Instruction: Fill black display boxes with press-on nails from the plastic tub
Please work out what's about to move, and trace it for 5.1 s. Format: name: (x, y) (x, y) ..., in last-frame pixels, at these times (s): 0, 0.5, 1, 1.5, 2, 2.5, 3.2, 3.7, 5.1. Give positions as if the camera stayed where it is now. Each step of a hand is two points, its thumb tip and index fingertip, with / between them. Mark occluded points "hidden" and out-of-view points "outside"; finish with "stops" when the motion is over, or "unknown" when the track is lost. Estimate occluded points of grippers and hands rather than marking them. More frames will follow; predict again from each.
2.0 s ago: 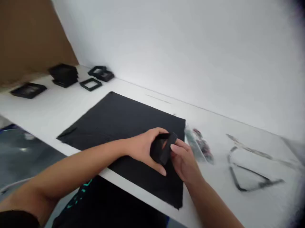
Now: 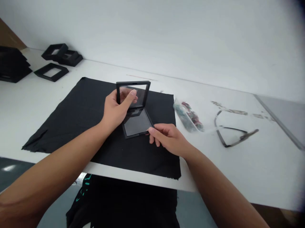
black hinged display box: (135, 109) (130, 104) (130, 102) stops
clear plastic tub of press-on nails: (189, 116) (188, 116) (169, 115) (164, 128) (164, 124) (168, 122) stops
green press-on nail: hidden hidden hidden hidden hidden (162, 131) (175, 120) (186, 129) (173, 139)
left hand: (138, 91)/(135, 95) (129, 93)/(117, 78) (159, 142)/(168, 127) (154, 135)/(152, 138) (153, 137)/(155, 138) (156, 141)/(158, 137) (159, 142)/(160, 138) (166, 135)/(169, 126) (173, 146)/(169, 144)
right hand: (147, 129)/(152, 142) (185, 130)/(188, 122) (190, 142)/(177, 140) (181, 160)/(172, 141) (164, 136)/(162, 137) (166, 134)/(162, 135) (177, 125)/(170, 117) (186, 133)/(187, 131) (174, 144)/(177, 140)

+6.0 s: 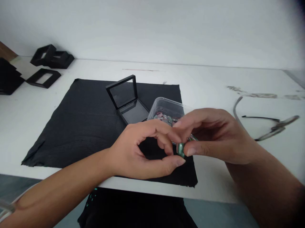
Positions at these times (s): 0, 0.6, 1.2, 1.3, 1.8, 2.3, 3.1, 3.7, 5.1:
green press-on nail: (181, 149) (173, 137) (135, 113) (133, 112) (130, 112) stops
green press-on nail: hidden hidden hidden hidden hidden hidden (191, 117) (176, 139) (85, 79)
left hand: (186, 164)/(183, 146) (177, 143)/(187, 132) (136, 116)/(136, 109) (134, 115)/(134, 109) (130, 113)/(127, 109) (133, 112)/(131, 103) (160, 126)/(162, 113) (180, 150)/(194, 133) (100, 91)/(86, 66)
right hand: (184, 153)/(176, 129) (187, 131)/(172, 117) (175, 124)/(172, 121) (176, 124)/(174, 121) (178, 126)/(175, 120) (175, 131)/(169, 126) (191, 124)/(191, 124) (178, 147)/(178, 148) (162, 117)/(161, 111)

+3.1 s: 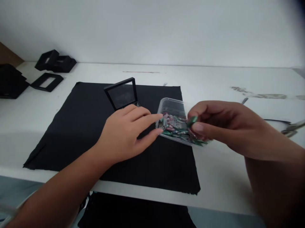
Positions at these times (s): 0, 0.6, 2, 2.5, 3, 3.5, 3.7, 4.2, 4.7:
green press-on nail: (129, 113) (129, 114) (129, 114) hidden hidden hidden hidden hidden (130, 106)
green press-on nail: (192, 121) (175, 144) (82, 84) (99, 100) (113, 106) (121, 112) stops
left hand: (160, 130)/(162, 116) (180, 157)/(194, 139) (98, 95)/(82, 71) (107, 107)/(100, 88) (115, 112)/(117, 98) (121, 117)/(126, 107) stops
right hand: (192, 129)/(192, 129) (177, 153)/(178, 154) (162, 120)/(162, 113) (131, 116)/(129, 116) (137, 112)/(133, 109) (133, 111)/(134, 109) (133, 112)/(132, 110) (132, 114)/(133, 114) (130, 106)/(131, 108)

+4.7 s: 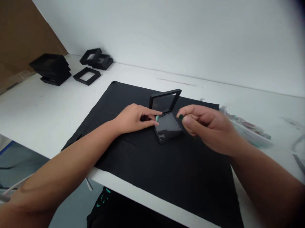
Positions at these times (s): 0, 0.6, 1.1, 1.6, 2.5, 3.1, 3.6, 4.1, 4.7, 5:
green press-on nail: (181, 117) hidden hidden (186, 105) (168, 123) (228, 112) hidden hidden (190, 118) hidden
right hand: (181, 118)/(177, 119) (205, 117)/(195, 122) (206, 127)/(196, 123) (193, 113)/(193, 110) (172, 125)/(175, 127) (243, 110)/(242, 130) (219, 113)/(242, 146) (232, 119)/(234, 162) (199, 117)/(197, 139) (200, 125)/(192, 143)

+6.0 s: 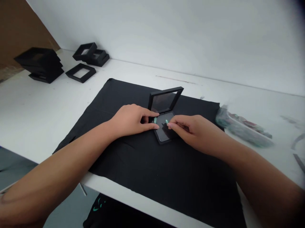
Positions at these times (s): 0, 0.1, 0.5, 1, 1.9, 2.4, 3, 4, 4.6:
left hand: (159, 127)/(158, 115) (159, 129)/(159, 115) (154, 124)/(154, 117) (148, 126)/(147, 122) (155, 139)/(158, 135) (152, 130)/(157, 118) (157, 131)/(161, 121) (155, 127)/(159, 122) (159, 135)/(163, 124)
right hand: (170, 124)/(172, 132) (170, 124)/(173, 132) (172, 124)/(175, 130) (172, 122)/(179, 123) (170, 124)/(169, 120) (172, 120)/(169, 121) (174, 123)/(170, 123) stops

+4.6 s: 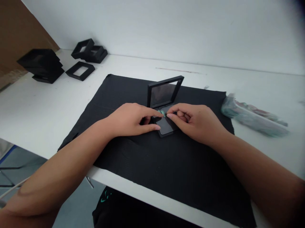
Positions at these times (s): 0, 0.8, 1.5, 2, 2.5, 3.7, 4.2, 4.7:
clear plastic tub of press-on nails: (255, 116) (255, 116) (255, 116) (255, 116) (255, 116) (255, 116) (255, 116) (239, 109)
left hand: (159, 128)/(163, 117) (159, 127)/(162, 121) (159, 127)/(159, 126) (159, 127)/(159, 125) (159, 127)/(159, 126) (154, 111)/(142, 114) (152, 108)/(140, 111) (154, 107)/(133, 116)
right hand: (171, 116)/(170, 118) (170, 117)/(169, 117) (168, 115)/(162, 114) (167, 116)/(162, 114) (165, 114)/(160, 114) (171, 118)/(167, 117) (170, 116)/(169, 111) (237, 119)/(239, 122)

